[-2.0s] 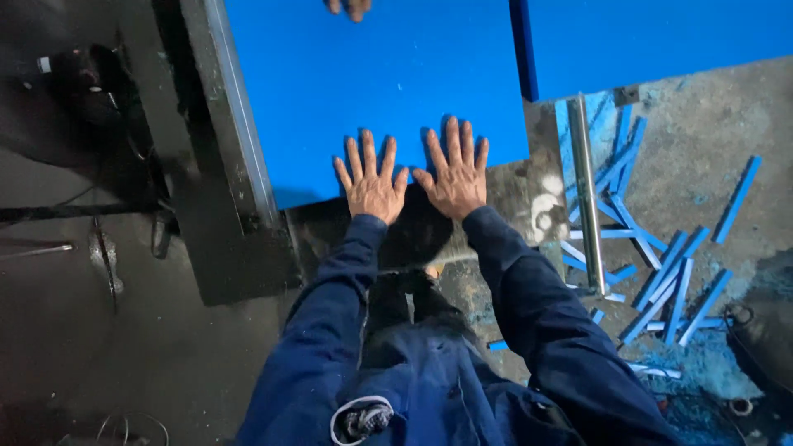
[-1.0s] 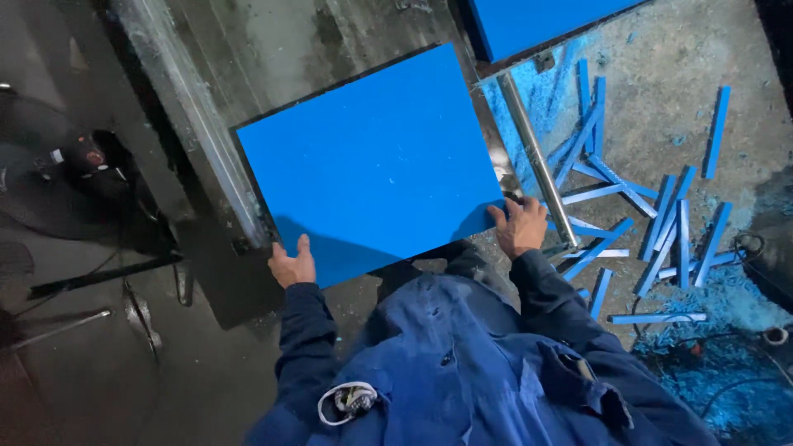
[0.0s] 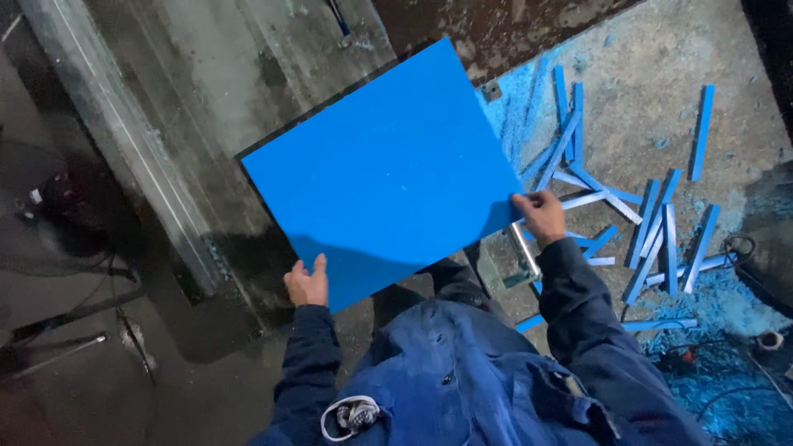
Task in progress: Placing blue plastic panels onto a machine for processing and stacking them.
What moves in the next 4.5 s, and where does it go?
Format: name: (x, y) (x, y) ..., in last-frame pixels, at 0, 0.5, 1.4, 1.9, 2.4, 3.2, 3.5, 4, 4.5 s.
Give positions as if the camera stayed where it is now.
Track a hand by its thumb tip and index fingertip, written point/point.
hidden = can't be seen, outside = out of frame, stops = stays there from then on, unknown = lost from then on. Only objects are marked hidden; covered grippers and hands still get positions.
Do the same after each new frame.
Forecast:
blue plastic panel: (382, 173) outside (276, 149) stops
left hand: (322, 256)/(300, 261) (458, 99)/(438, 98) (332, 254)/(306, 231) (306, 268)/(278, 225) (305, 269)/(287, 228) (308, 266)/(289, 227) (300, 246)/(272, 208) (290, 338)/(250, 319) (283, 318)/(260, 297)
right hand: (513, 200)/(524, 200) (533, 182)/(561, 162) (403, 217)/(409, 175) (351, 231)/(341, 172) (347, 234)/(340, 169) (348, 234)/(341, 169) (349, 234)/(340, 172) (349, 233)/(339, 174) (339, 240)/(332, 200)

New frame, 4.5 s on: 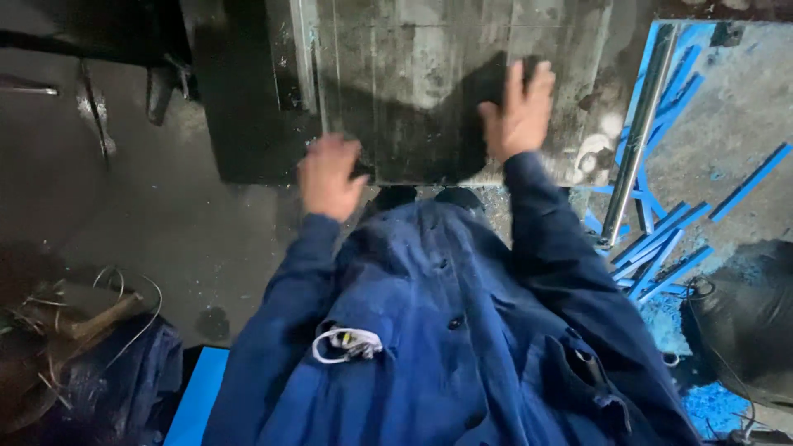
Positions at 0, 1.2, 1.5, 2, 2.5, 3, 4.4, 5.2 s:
left hand: (364, 174)/(348, 139) (445, 140)/(429, 67) (443, 139)/(427, 67) (443, 142)/(428, 68) (443, 143)/(428, 66) (441, 143)/(428, 67) (443, 140)/(429, 63) outside
right hand: (476, 118)/(504, 64) (572, 49)/(627, 16) (548, 105)/(587, 71) (536, 119)/(583, 71) (533, 124)/(584, 72) stops

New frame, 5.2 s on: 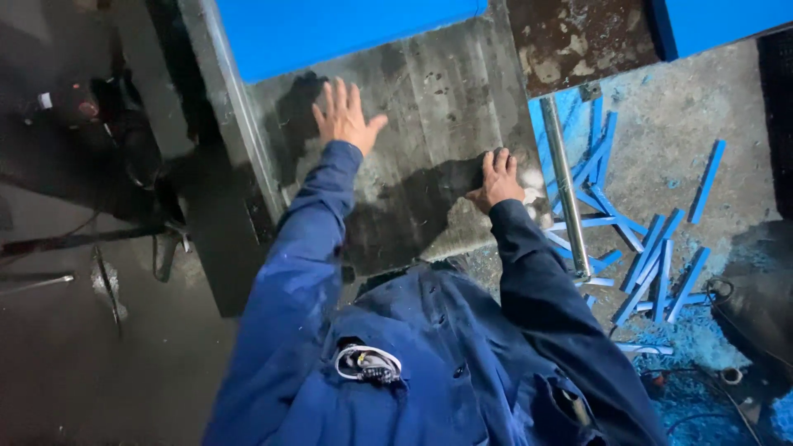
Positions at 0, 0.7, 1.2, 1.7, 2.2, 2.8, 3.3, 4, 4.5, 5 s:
blue plastic panel: (347, 25) outside (346, 8) (359, 54) (392, 153) (408, 166) (406, 228) (413, 226) (422, 224) (476, 202)
blue plastic offcut strip: hidden hidden (487, 35) (487, 35) (487, 35) (487, 35) (477, 43) (630, 183) hidden hidden
left hand: (385, 120)/(352, 84) (350, 46)/(309, 17) (360, 76)/(321, 49) (375, 134)/(338, 107) (405, 244)/(369, 215) (357, 273)/(310, 275) (326, 286)/(313, 299) (331, 282)/(318, 286) (328, 278)/(322, 292) (370, 262)/(368, 274)
right hand: (466, 199)/(490, 150) (404, 70)/(414, 24) (399, 62)/(410, 23) (416, 122)/(425, 84) (474, 182)/(499, 151) (505, 217)/(535, 193) (513, 104)/(532, 98) (598, 245)/(601, 259) (559, 259)/(560, 267) (611, 236)/(603, 244)

